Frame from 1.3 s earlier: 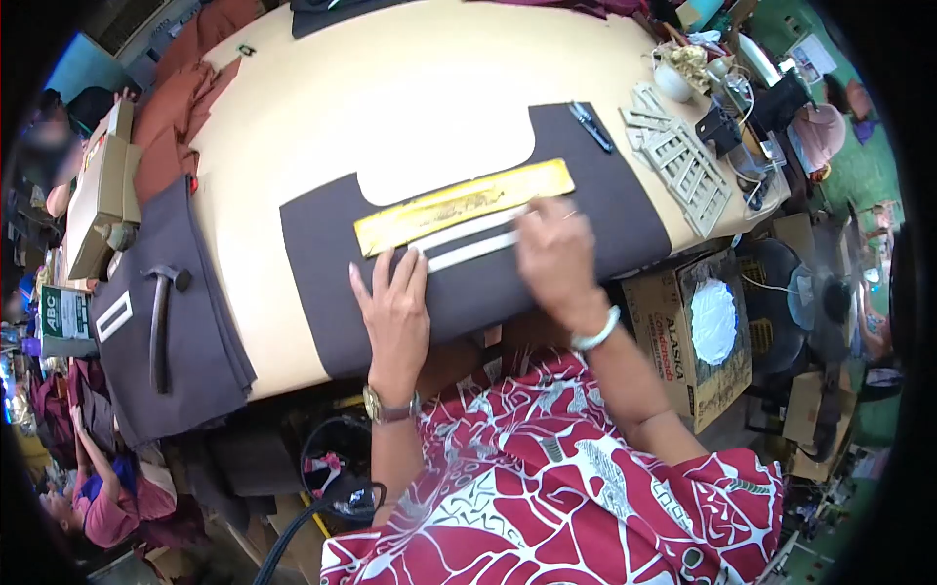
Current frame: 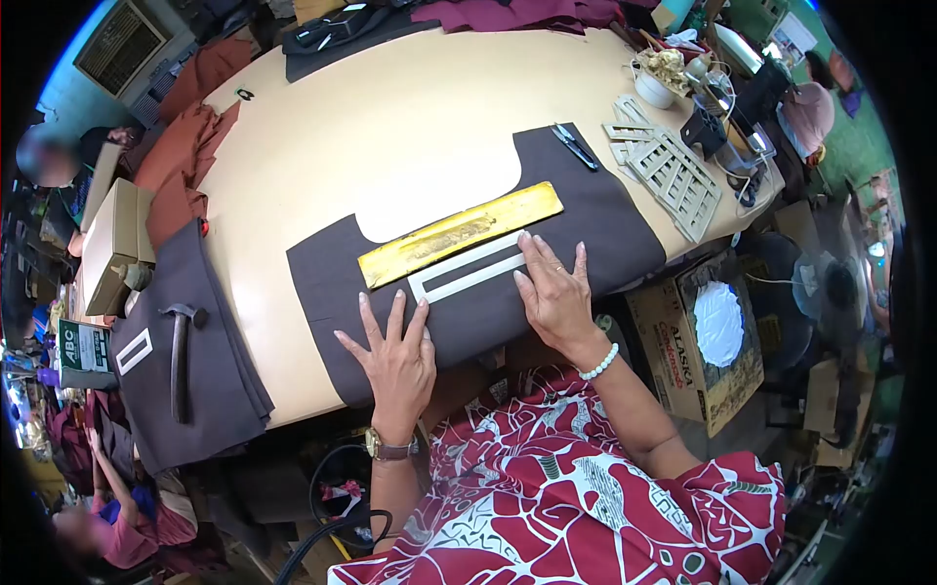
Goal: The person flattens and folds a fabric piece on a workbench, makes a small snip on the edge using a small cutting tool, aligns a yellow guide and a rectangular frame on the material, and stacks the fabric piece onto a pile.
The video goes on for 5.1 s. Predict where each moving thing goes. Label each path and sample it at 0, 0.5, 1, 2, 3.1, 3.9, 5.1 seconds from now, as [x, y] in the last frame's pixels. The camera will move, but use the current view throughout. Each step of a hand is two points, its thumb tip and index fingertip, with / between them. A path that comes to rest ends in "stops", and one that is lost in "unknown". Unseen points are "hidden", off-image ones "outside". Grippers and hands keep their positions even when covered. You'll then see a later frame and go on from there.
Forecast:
dark brown fabric piece: [476, 310] [476, 310] [476, 310] [476, 310] [409, 316] [162, 380] [164, 379]
yellow ruler guide: [461, 233] [456, 235] [471, 221] [636, 135] [639, 156] stops
white rectangular frame: [471, 268] [471, 268] [471, 268] [471, 268] [351, 312] [123, 367] [127, 356]
hammer: [180, 355] [180, 355] [180, 355] [180, 355] [180, 355] hidden [189, 309]
left hand: [421, 336]/[422, 304] [408, 328]/[385, 302] unknown
right hand: [518, 277]/[528, 237] [499, 228]/[496, 188] [508, 231]/[506, 189] [646, 173]/[655, 156] [543, 190]/[542, 167] [183, 306]/[172, 260] [193, 329]/[182, 273]

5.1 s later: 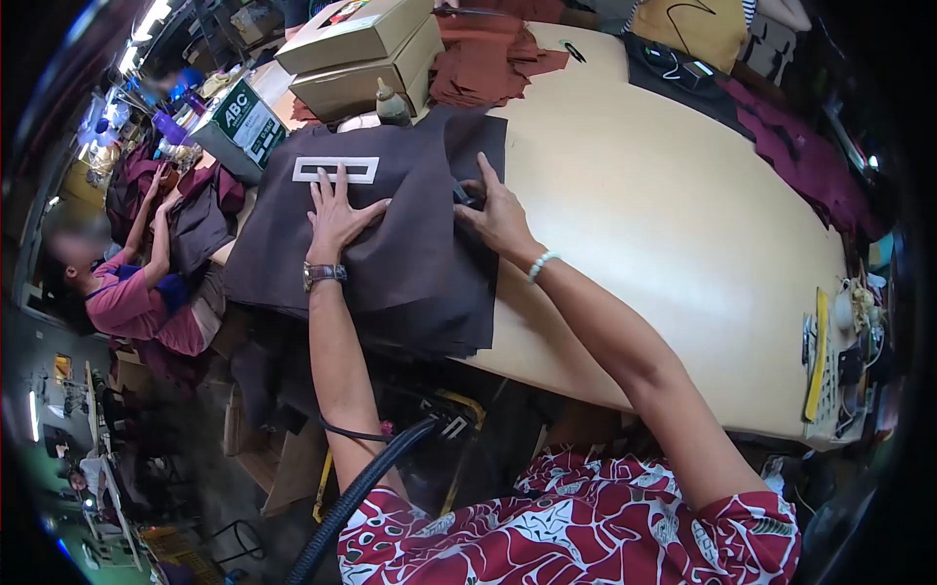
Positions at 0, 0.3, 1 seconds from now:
dark brown fabric piece: [366, 227] [369, 228] [350, 241]
hammer: [464, 192] [488, 200] [381, 225]
left hand: [386, 206]/[339, 163] [392, 207]/[339, 160] [371, 316]/[319, 310]
right hand: [455, 212]/[483, 155] [512, 194]/[534, 150] [445, 179]/[458, 129]

